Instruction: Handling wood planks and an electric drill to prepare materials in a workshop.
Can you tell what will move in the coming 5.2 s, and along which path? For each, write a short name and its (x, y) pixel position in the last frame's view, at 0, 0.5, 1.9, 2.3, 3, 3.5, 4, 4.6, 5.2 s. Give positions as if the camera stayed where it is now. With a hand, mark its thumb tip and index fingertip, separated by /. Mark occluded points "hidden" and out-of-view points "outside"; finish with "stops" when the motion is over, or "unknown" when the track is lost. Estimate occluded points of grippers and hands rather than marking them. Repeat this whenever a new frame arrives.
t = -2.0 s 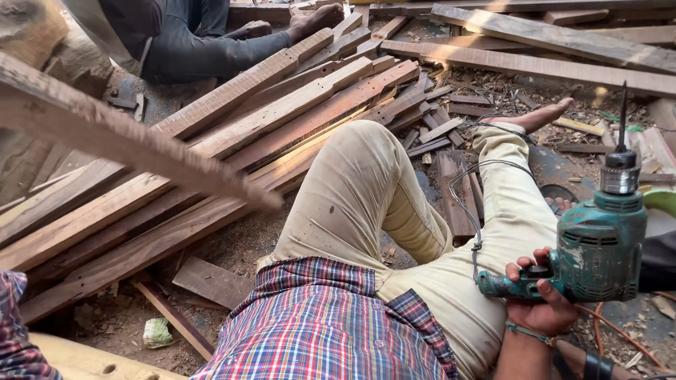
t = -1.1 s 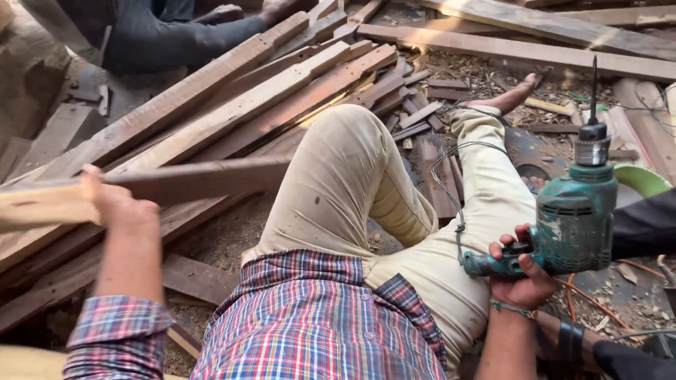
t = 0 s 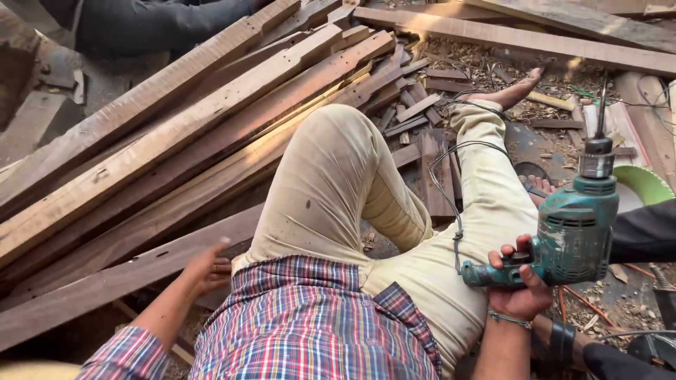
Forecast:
teal electric drill: (573, 235) (576, 244) (556, 244) (552, 249) (547, 252) (584, 226) (502, 170) (492, 169) (492, 172)
long dark brown wooden plank: (180, 254) (216, 239) (206, 259) (208, 267) (205, 267) (251, 157) stops
left hand: (221, 237)/(221, 251) (236, 251)/(225, 223) (274, 237)/(271, 227) (264, 258)/(264, 248) (250, 270)/(252, 256) (273, 170)/(273, 162) (466, 198)/(500, 147) (467, 177)/(479, 161) (470, 185)/(482, 159)
right hand: (524, 268)/(533, 244) (528, 276)/(540, 248) (519, 279)/(529, 251) (518, 287)/(524, 255) (511, 291)/(514, 260) (584, 282)/(591, 256) (501, 200)/(518, 190) (488, 192)/(503, 184) (490, 195)/(504, 183)

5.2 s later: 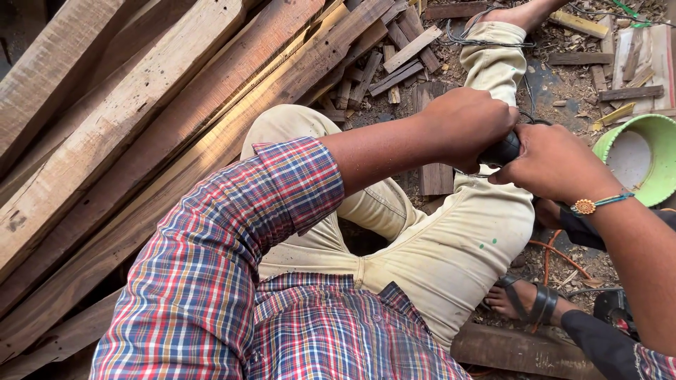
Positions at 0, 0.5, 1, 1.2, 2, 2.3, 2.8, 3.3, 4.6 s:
teal electric drill: (503, 148) (497, 141) (492, 135) (490, 131) (496, 130) (505, 127) (491, 129) (488, 126) (486, 122)
left hand: (472, 167)/(494, 131) (480, 160)/(482, 139) (487, 156)/(488, 119) (489, 155)/(490, 114) (493, 154)/(493, 111) (501, 155)/(502, 109) (494, 155)/(486, 112) (491, 154)/(480, 109) (489, 148)/(480, 106)
right hand: (495, 180)/(512, 158) (494, 162)/(513, 150) (503, 151)/(520, 139) (505, 148)/(519, 134) (509, 143)/(524, 133) (515, 144)/(526, 131) (501, 145)/(511, 133) (504, 144)/(509, 134) (507, 137)/(511, 127)

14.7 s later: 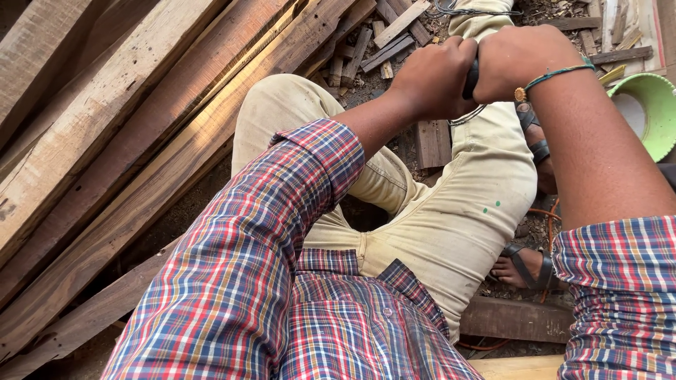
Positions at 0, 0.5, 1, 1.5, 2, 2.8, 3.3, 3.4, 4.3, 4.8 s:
teal electric drill: (471, 77) (470, 78) (469, 78) (469, 78) (463, 79) (451, 85) (450, 84) (452, 84) (466, 58) (465, 56)
left hand: (479, 96)/(462, 60) (478, 96)/(463, 60) (478, 95)/(464, 57) (478, 96)/(463, 58) (471, 97)/(456, 61) (454, 103)/(441, 66) (457, 104)/(441, 67) (459, 101)/(444, 64) (471, 82)/(454, 43) (469, 83)/(451, 41)
right hand: (490, 89)/(496, 72) (489, 91)/(495, 72) (491, 91)/(496, 73) (491, 90)/(495, 72) (480, 89)/(488, 72) (469, 91)/(468, 84) (470, 89)/(470, 83) (476, 88)/(476, 83) (488, 74)/(490, 67) (483, 77)/(484, 66)

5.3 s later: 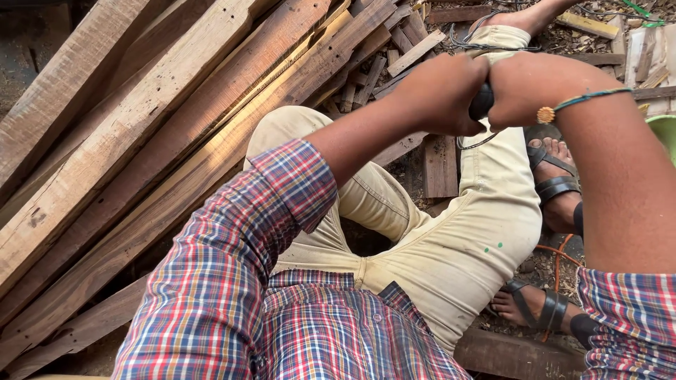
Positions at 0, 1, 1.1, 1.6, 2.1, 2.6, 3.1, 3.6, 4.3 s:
teal electric drill: (481, 101) (475, 75) (477, 74) (485, 73) (487, 71) (490, 73) (492, 74) (486, 76) (486, 75)
left hand: (478, 133)/(471, 93) (478, 105)/(467, 79) (476, 105)/(467, 80) (489, 102)/(478, 75) (491, 99)/(481, 69) (496, 102)/(477, 71) (492, 103)/(482, 72) (485, 106)/(477, 76) (486, 106)/(476, 74)
right hand: (500, 123)/(505, 107) (503, 93)/(508, 85) (505, 91)/(508, 84) (501, 96)/(510, 83) (508, 92)/(513, 80) (503, 99)/(514, 79) (507, 96)/(512, 82) (504, 102)/(507, 86) (506, 101)/(507, 86)

